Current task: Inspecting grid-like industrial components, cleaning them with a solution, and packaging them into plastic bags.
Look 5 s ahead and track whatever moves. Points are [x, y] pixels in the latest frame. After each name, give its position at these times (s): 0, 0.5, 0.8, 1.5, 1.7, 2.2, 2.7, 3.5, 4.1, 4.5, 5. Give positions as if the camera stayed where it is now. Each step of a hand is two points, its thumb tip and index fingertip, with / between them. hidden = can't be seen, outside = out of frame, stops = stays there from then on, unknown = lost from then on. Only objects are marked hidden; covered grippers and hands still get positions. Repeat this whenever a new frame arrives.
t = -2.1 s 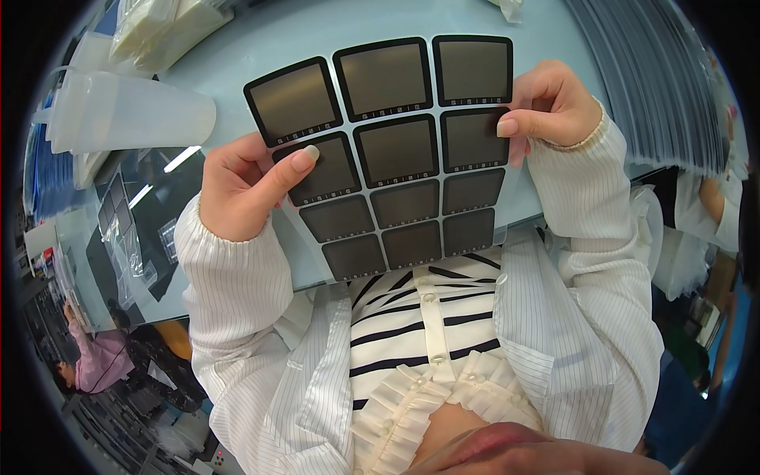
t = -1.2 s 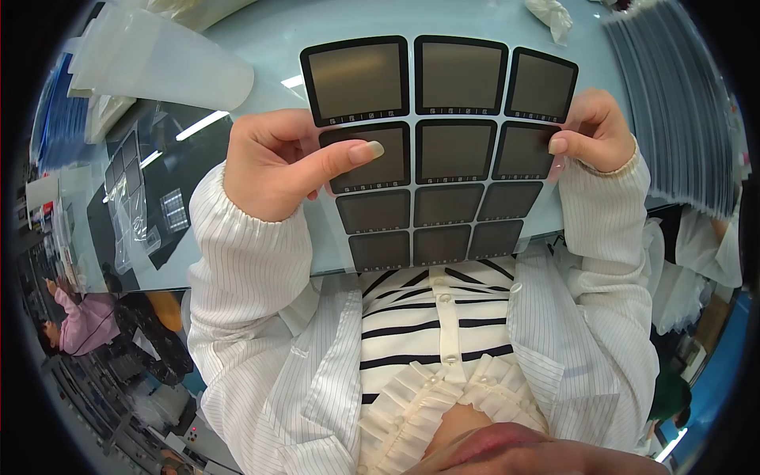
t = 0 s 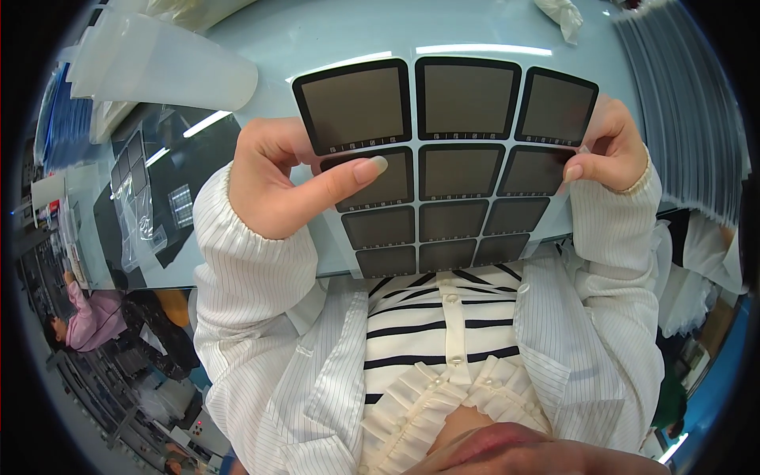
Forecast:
clear sheet with grid of dark panels: [457, 173] [448, 183] [421, 184] [400, 225] [423, 232] [494, 180] [501, 162] [486, 150] [478, 144] stops
dark square panel: [467, 99] [461, 114] [427, 94] [345, 117] [242, 87] [280, 96] [312, 135] [292, 141] [297, 137] [276, 130] [275, 127]
dark square panel: [448, 255] [437, 258] [413, 273] [389, 289] [433, 295] [485, 256] [479, 214] [477, 205] [474, 186] [475, 186] [489, 188]
dark square panel: hidden hidden hidden hidden hidden hidden [465, 256] [470, 248] [476, 233] [478, 233] [493, 236]
left hand: [369, 173]/[343, 186] [363, 184]/[353, 190] [353, 106]/[297, 25] [293, 113]/[313, 113] [190, 88]/[235, 100] [223, 84]/[275, 74] [289, 85]/[347, 66] [340, 133]/[314, 37] [285, 99]/[303, 38] [326, 116]/[304, 41] [315, 122]/[295, 51]
right hand: [565, 175]/[571, 172] [554, 194]/[549, 177] [506, 170]/[468, 134] [473, 213]/[424, 171] [498, 209]/[458, 172] [568, 158]/[532, 101] [601, 119]/[584, 62] [606, 90]/[592, 45] [611, 83]/[595, 53] [615, 84]/[603, 58] [604, 76]/[587, 56]

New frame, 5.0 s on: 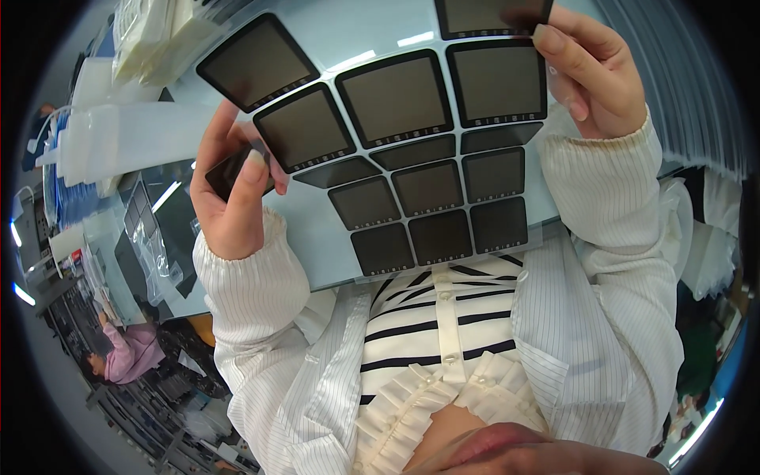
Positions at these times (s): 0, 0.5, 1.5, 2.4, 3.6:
clear sheet with grid of dark panels: [411, 145] [408, 121] [443, 76] [457, 69] [457, 74]
dark square panel: [230, 173] [254, 177] [281, 211] [284, 209] [253, 206]
dark square panel: [427, 188] [420, 183] [456, 141] [468, 98] [458, 91]
dark square panel: [439, 236] [428, 230] [459, 196] [457, 178] [455, 176]
left hand: [258, 163]/[234, 100] [294, 160]/[300, 142] [317, 205]/[328, 200] [327, 211]/[324, 203] [291, 201]/[286, 201]
right hand: [541, 29]/[516, 12] outside unknown

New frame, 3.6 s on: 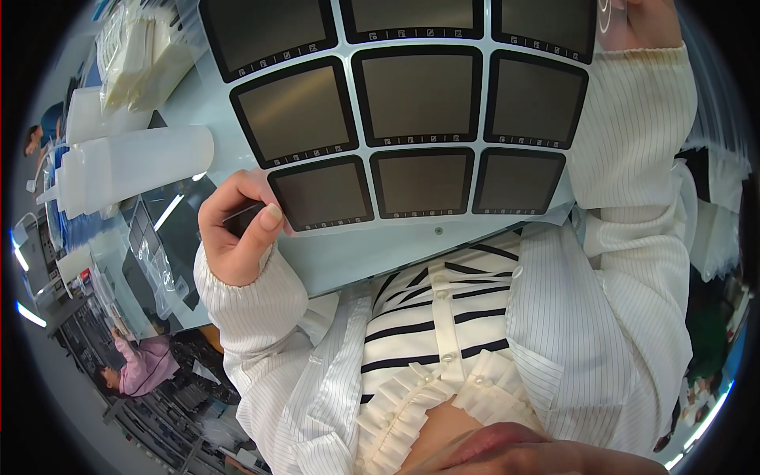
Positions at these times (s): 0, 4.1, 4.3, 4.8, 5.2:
clear sheet with grid of dark panels: [416, 77] [405, 112] [413, 106] [383, 121] [371, 131]
dark square panel: [242, 220] [317, 202] [322, 193] [342, 156] [339, 164]
dark square panel: [418, 95] [425, 150] [432, 145] [397, 159] [385, 160]
dark square panel: [422, 182] [444, 202] [453, 197] [419, 217] [429, 216]
left hand: [276, 213]/[274, 212] [355, 198]/[368, 196] [346, 168]/[368, 174] [364, 135]/[381, 146] [395, 168]/[379, 138]

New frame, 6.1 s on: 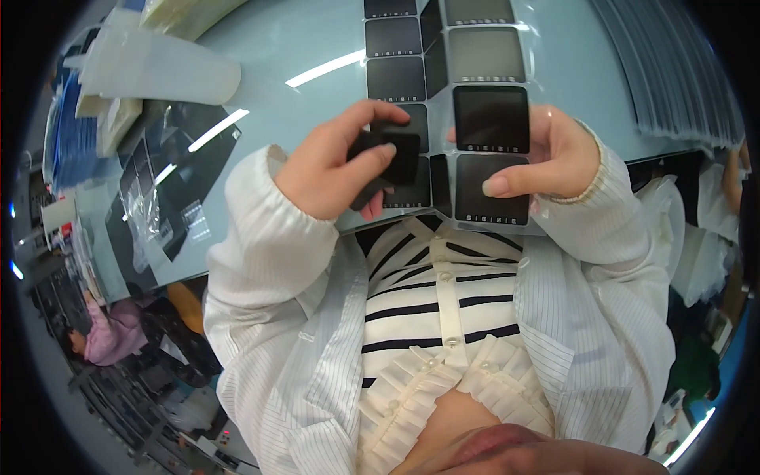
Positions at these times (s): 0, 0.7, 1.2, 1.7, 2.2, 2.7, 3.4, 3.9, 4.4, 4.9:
clear sheet with grid of dark panels: [445, 95] [438, 83] [392, 116] [378, 88] [386, 87] [409, 76] [396, 67] stops
dark square panel: [368, 164] [402, 171] [264, 216] [212, 266] hidden hidden hidden hidden hidden hidden
dark square panel: [397, 158] [409, 164] [267, 209] [212, 266] hidden hidden hidden hidden hidden hidden
dark square panel: [441, 184] [437, 186] [280, 196] [212, 266] hidden hidden hidden hidden hidden hidden
crinkled clear plastic film with spare panels: [142, 199] [142, 199] [142, 199] [142, 199] [142, 199] [151, 185] [159, 316] [289, 341] [335, 336] [348, 355]
dark square panel: hidden hidden hidden hidden hidden hidden hidden [362, 180] [461, 399] [480, 378]
dark square panel: hidden hidden hidden hidden hidden hidden hidden [365, 257] [394, 295] [415, 322]
left hand: [393, 149]/[406, 130] [435, 161]/[444, 132] [265, 212]/[266, 165] [202, 273]/[198, 265] [163, 284]/[165, 271] [127, 215]/[131, 235] [73, 288]/[82, 274] [106, 367]/[182, 287] [239, 362]/[278, 361] [248, 322]/[278, 348]
right hand: [491, 193]/[457, 138] [494, 177]/[466, 135] [515, 165]/[484, 112] [492, 122]/[469, 75] [487, 106]/[475, 61] [495, 100]/[492, 52] [552, 102]/[553, 61] [426, 234]/[398, 112] [427, 306]/[378, 216] [474, 322]/[431, 263]

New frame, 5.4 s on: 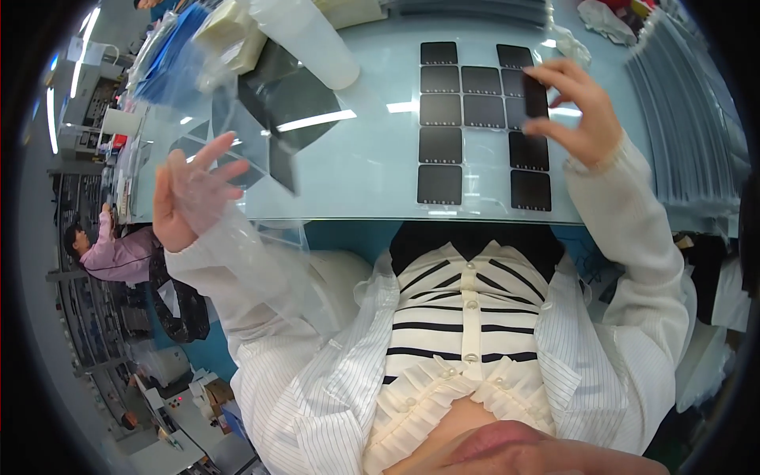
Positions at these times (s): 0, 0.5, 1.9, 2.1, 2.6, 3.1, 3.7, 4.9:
crinkled clear plastic film with spare panels: [243, 178] [276, 209] [412, 206] [405, 212] [410, 212] [324, 220] [274, 200] [348, 196]
dark square panel: [536, 95] [480, 54] stops
dark square panel: [283, 164] [340, 173] [484, 166] [488, 166] [479, 209] [485, 175] [489, 152] [490, 146]
dark square panel: hidden [363, 212] hidden hidden hidden [419, 241] [328, 176] hidden
left hand: [159, 165]/[180, 188] [170, 209]/[209, 235] [359, 136]/[389, 189] [342, 135]/[380, 192] [332, 128]/[371, 167] [243, 147]/[261, 163] [183, 171]/[204, 187] [286, 142]/[310, 218]
right hand: [533, 126]/[528, 76] [485, 66]/[488, 53] [446, 227]/[439, 140] [459, 224]/[466, 124] [481, 275]/[462, 174] [554, 216]/[526, 195] [506, 171]/[498, 139] [401, 299]/[391, 197]

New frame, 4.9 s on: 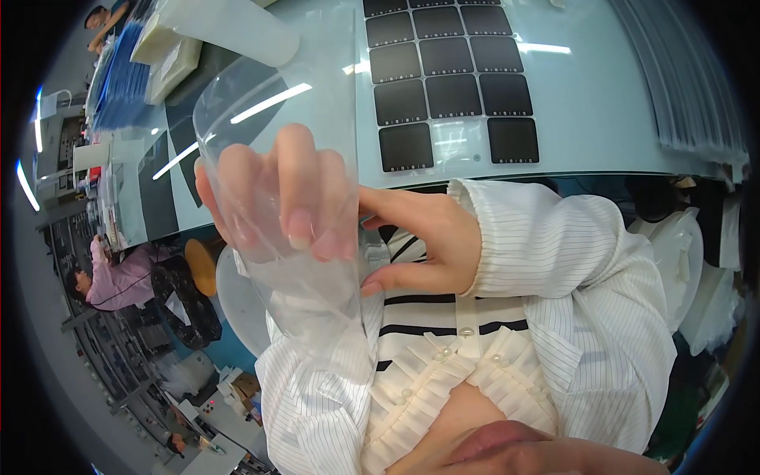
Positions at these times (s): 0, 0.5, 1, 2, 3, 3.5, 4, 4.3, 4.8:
crinkled clear plastic film with spare panels: [285, 196] [323, 182] [397, 134] [356, 124] [368, 111] [291, 159] [186, 156] [214, 94] [216, 102]
dark square panel: hidden hidden [425, 108] [382, 139] [442, 156] [505, 68] [498, 106] [463, 155] [461, 142]
left hand: [201, 160]/[242, 238] [218, 130]/[255, 154] [180, 199]/[283, 37] [423, 188]/[412, 183] [402, 176]/[413, 186] [267, 234]/[289, 237] [145, 144]/[155, 125] [185, 129]/[225, 111] [276, 97]/[311, 103]
right hand: [378, 285]/[346, 177] [397, 292]/[360, 171] [429, 157]/[422, 88] [420, 167]/[394, 121] [440, 163]/[413, 145] [513, 77]/[486, 70] [517, 111]/[504, 96] [486, 162]/[467, 146] [477, 160]/[466, 139]

